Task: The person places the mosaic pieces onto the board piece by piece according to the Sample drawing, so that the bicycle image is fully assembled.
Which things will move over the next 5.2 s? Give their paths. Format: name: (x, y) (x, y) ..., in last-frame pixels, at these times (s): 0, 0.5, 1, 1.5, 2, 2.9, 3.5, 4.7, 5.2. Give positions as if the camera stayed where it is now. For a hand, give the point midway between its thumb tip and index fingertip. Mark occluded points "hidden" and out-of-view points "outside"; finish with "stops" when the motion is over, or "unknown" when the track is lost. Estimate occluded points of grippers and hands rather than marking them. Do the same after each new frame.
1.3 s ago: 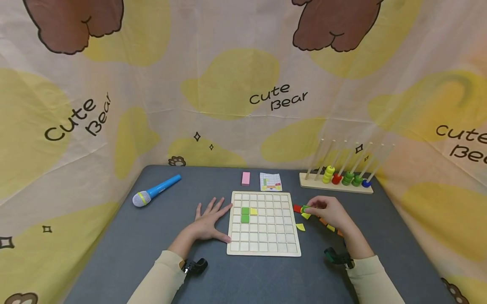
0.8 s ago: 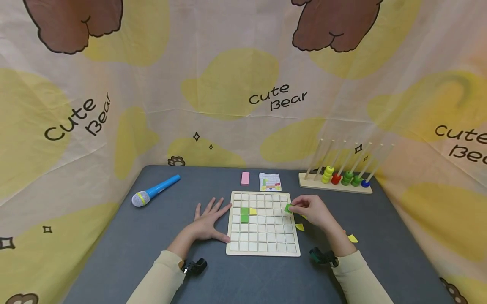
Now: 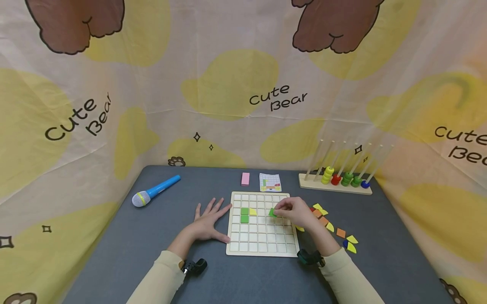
green square mosaic tile: (272, 213) (263, 215) (253, 220) (246, 225) stops
right hand: (271, 212) (262, 215) (252, 220) (245, 224) (241, 227) (252, 220) (269, 216) (295, 225) (295, 229)

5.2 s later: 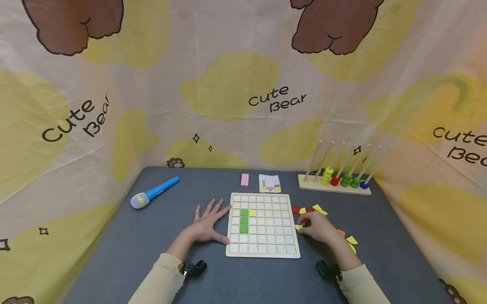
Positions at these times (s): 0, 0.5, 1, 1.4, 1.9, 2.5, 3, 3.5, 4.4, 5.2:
yellow square mosaic tile: (299, 227) (296, 218) (283, 213) (268, 214) (254, 218) (240, 231) (235, 237) stops
right hand: (294, 230) (292, 221) (278, 214) (265, 215) (252, 219) (238, 230) (233, 236) (232, 238) (270, 218) (299, 218)

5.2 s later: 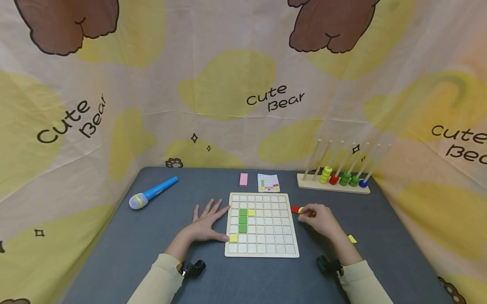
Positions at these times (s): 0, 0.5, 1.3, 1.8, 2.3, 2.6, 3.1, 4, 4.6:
yellow square mosaic tile: hidden (304, 216) (303, 218) (301, 214) (294, 211) (285, 214) (271, 219) (249, 233) (242, 236)
right hand: (298, 217) (302, 215) (301, 220) (299, 217) (291, 214) (282, 216) (268, 221) (246, 232) (240, 236)

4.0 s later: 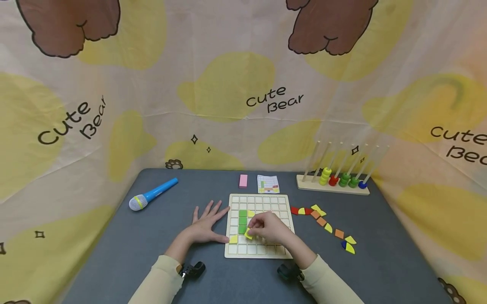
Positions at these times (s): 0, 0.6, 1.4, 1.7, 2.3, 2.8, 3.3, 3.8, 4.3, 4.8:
right hand: (245, 234) (240, 237) (242, 234) (255, 220) (281, 211) (294, 207) (295, 211) (298, 213) (302, 215) (297, 211)

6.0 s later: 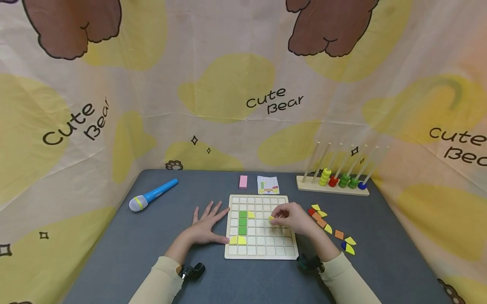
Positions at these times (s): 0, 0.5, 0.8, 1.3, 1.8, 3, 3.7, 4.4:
yellow quarter-circle mosaic tile: (272, 219) (256, 230) (246, 236) (234, 246) stops
right hand: (268, 222) (253, 233) (244, 238) (233, 246) (230, 248) (254, 224) (282, 210) (308, 206)

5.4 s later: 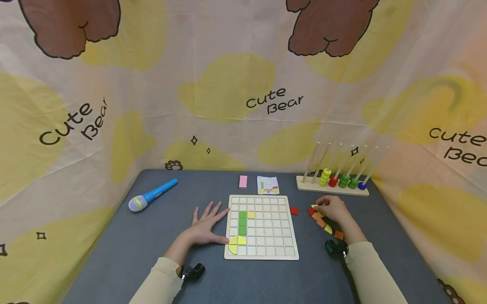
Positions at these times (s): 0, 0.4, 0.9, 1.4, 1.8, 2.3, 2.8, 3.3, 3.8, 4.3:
yellow quarter-circle mosaic tile: (314, 206) (315, 205) (310, 201) (298, 204) (288, 210) (271, 222) (257, 234) (245, 247) (241, 250) (240, 250)
right hand: (314, 207) (314, 209) (308, 204) (294, 206) (283, 212) (269, 223) (255, 235) (243, 245) (240, 249) (239, 249)

